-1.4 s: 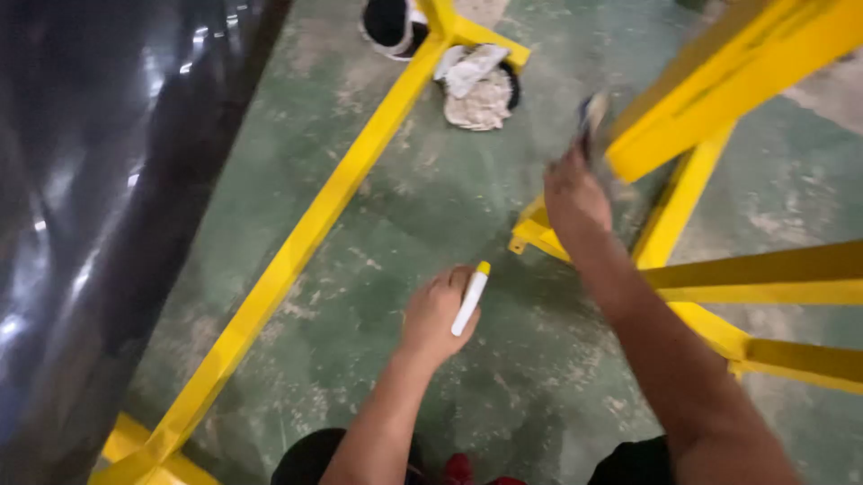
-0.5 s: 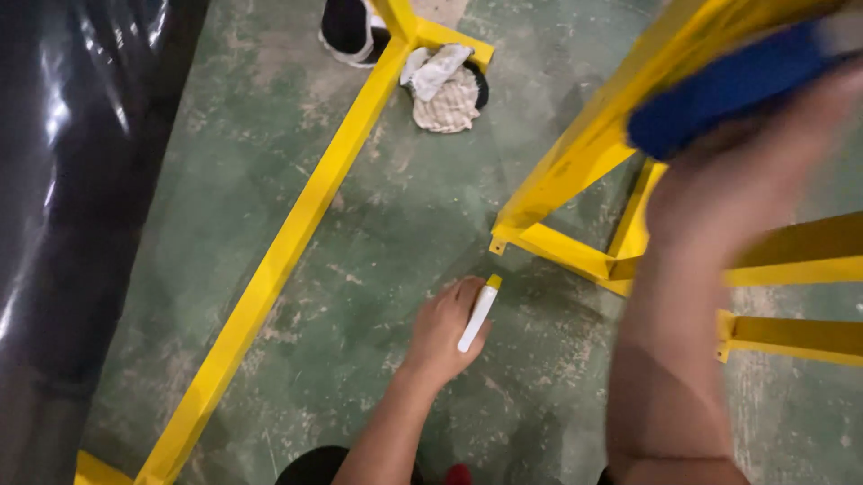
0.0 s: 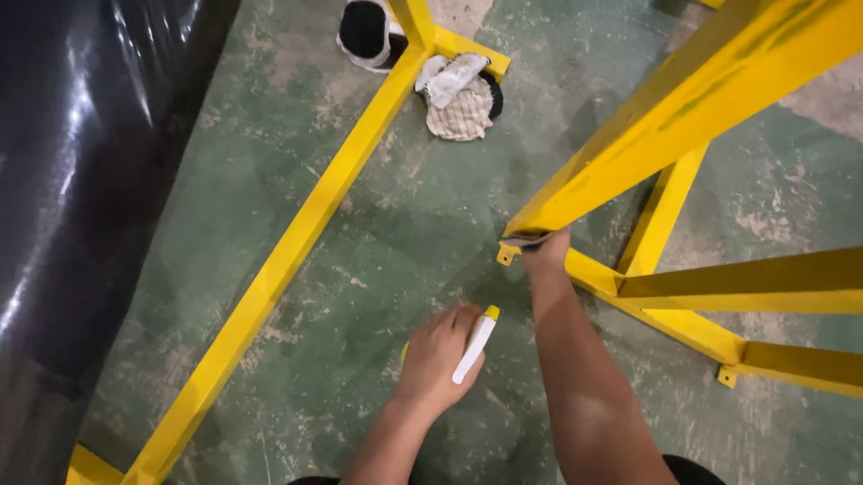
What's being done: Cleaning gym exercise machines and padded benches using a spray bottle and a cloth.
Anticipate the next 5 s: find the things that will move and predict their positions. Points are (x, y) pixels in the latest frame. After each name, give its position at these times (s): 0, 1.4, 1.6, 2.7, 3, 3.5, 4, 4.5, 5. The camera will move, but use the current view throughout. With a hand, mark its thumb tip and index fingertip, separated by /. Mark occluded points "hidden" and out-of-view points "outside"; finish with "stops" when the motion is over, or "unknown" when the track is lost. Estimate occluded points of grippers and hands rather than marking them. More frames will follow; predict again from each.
yellow spray bottle with white trigger head: (472, 346) outside hidden hidden hidden hidden hidden hidden hidden
blue and grey cleaning cloth: (526, 241) outside hidden hidden hidden hidden hidden hidden hidden
left hand: (476, 346)/(476, 315) outside unknown
right hand: (566, 211)/(546, 201) outside unknown

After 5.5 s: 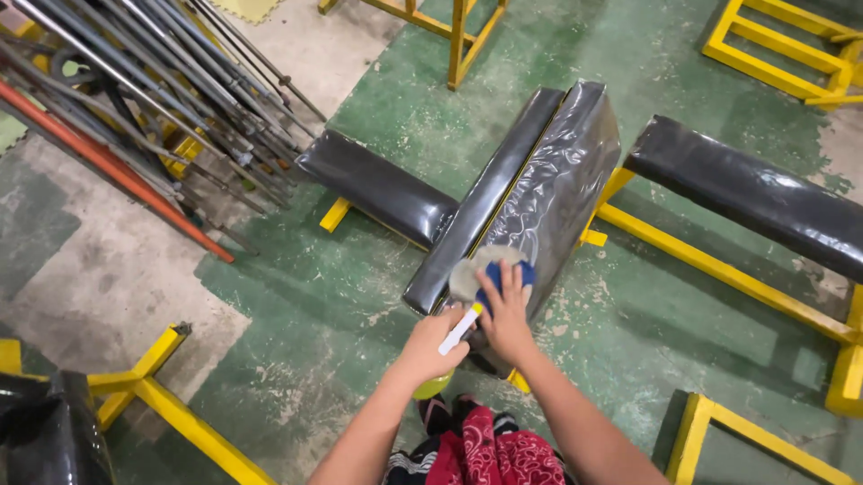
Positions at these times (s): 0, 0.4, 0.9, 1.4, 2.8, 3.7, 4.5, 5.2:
yellow spray bottle with white trigger head: (453, 339) (457, 335) (577, 379) (816, 469) outside outside outside outside
blue and grey cleaning cloth: (492, 276) (523, 265) (605, 357) (846, 471) outside outside outside outside
left hand: (464, 344)/(467, 325) (464, 337)/(468, 322) (582, 386)/(581, 369) (818, 479)/(821, 466) outside outside outside outside
right hand: (481, 310)/(481, 272) (508, 267)/(540, 251) (632, 366)/(602, 351) outside/(847, 466) outside outside outside outside

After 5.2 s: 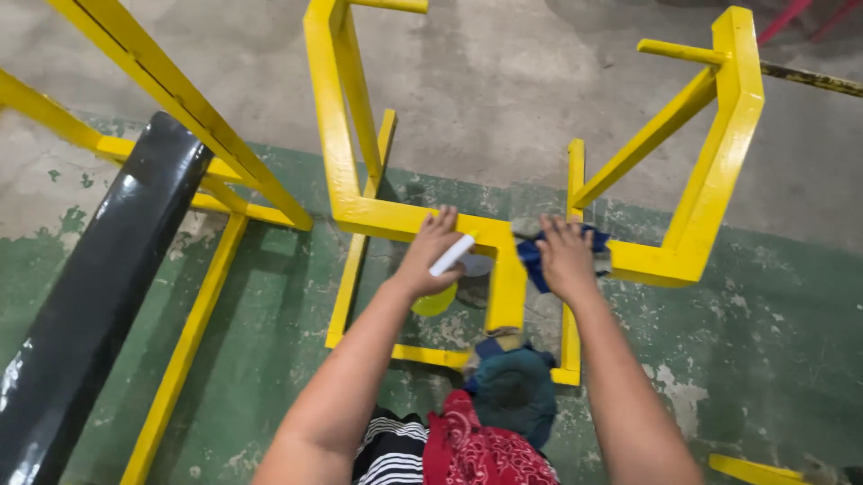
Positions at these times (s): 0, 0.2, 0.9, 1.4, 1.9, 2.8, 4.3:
yellow spray bottle with white trigger head: (445, 267) (425, 274) (249, 268) (245, 252) (247, 239) (285, 147) (385, 295)
blue and grey cleaning cloth: (557, 251) (483, 235) (359, 167) (336, 171) (334, 144) (319, 20) (472, 241)
left hand: (458, 269)/(468, 243) (432, 280)/(444, 251) (261, 272)/(261, 243) (257, 257)/(259, 229) (258, 247)/(260, 215) (295, 152)/(298, 122) (388, 307)/(408, 280)
right hand: (543, 242)/(548, 216) (465, 241)/(468, 207) (335, 150)/(349, 122) (321, 196)/(321, 153) (319, 184)/(300, 150) (306, 58)/(288, 24) (458, 253)/(474, 221)

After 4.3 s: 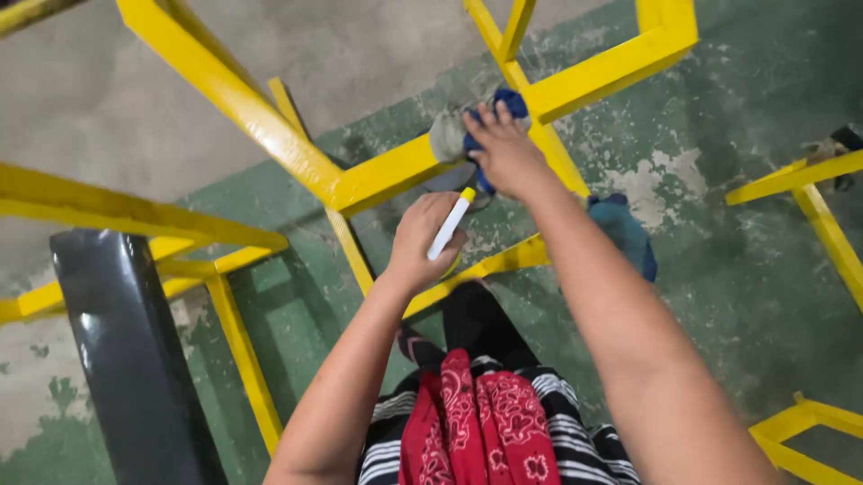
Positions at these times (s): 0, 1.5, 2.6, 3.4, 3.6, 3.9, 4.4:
yellow spray bottle with white trigger head: (449, 229) (650, 61) (606, 93) (607, 92) (623, 93) (723, 115) (648, 431)
blue and grey cleaning cloth: (477, 132) (652, 16) outside outside outside (680, 92) (591, 345)
left hand: (458, 238)/(462, 201) (677, 53)/(673, 23) (619, 96)/(622, 71) (621, 93)/(615, 79) (635, 89)/(637, 68) (735, 112)/(744, 78) (662, 422)/(637, 400)
right hand: (472, 153)/(467, 112) (635, 44)/(645, 9) outside outside (650, 25)/outside (702, 69)/(664, 76) (612, 313)/(585, 324)

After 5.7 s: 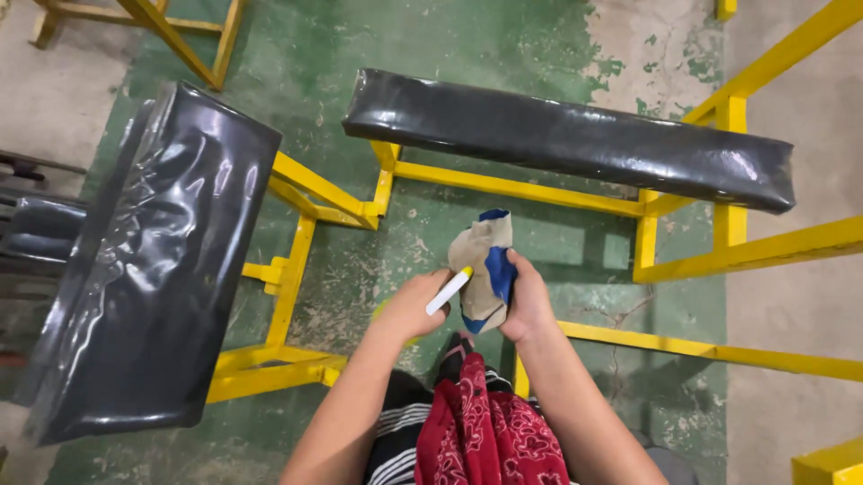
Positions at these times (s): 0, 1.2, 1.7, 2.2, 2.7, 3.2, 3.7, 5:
yellow spray bottle with white trigger head: (442, 295) (482, 120) (562, 112) (647, 103) (673, 104) (666, 108) (659, 105) (691, 85)
blue and grey cleaning cloth: (484, 267) (534, 170) (583, 130) (739, 159) (653, 128) (778, 191) (646, 148) (733, 149)
left hand: (443, 301)/(450, 285) (483, 128)/(498, 108) (568, 114)/(573, 100) (645, 110)/(654, 94) (673, 108)/(683, 97) (664, 111)/(676, 102) (659, 110)/(672, 98) (693, 89)/(701, 80)
right hand: (508, 254)/(485, 256) (551, 165)/(533, 169) (573, 139)/(580, 120) (716, 161)/(747, 153) (636, 138)/(652, 116) (762, 187)/(790, 190) (623, 157)/(644, 138) (724, 140)/(748, 139)

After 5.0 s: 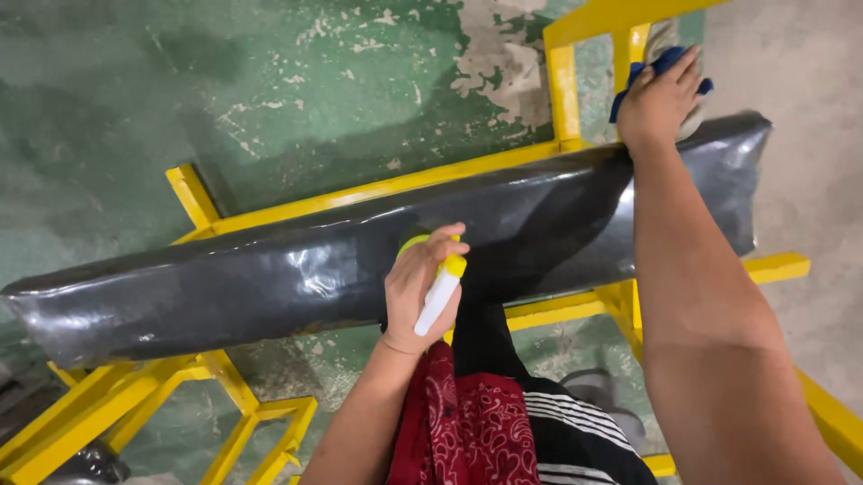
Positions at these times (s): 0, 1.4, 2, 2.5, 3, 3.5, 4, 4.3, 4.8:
yellow spray bottle with white trigger head: (437, 280) (441, 327) (455, 323) (403, 327) (291, 375) (198, 439) outside outside (37, 477)
blue and grey cleaning cloth: (663, 88) (653, 280) (647, 281) (480, 237) (603, 183) (202, 273) (175, 349) (168, 345) (31, 345)
left hand: (451, 266)/(458, 250) (454, 317)/(471, 305) (462, 313)/(483, 301) (416, 322)/(421, 303) (305, 373)/(295, 357) (206, 429)/(187, 418) outside outside (44, 467)/(14, 461)
right hand: (644, 74)/(698, 49) (623, 299)/(658, 290) (622, 290)/(659, 279) (460, 273)/(475, 229) (557, 185)/(601, 148) (201, 299)/(182, 265) (207, 375)/(169, 366) (199, 373)/(163, 362) (64, 370)/(21, 361)

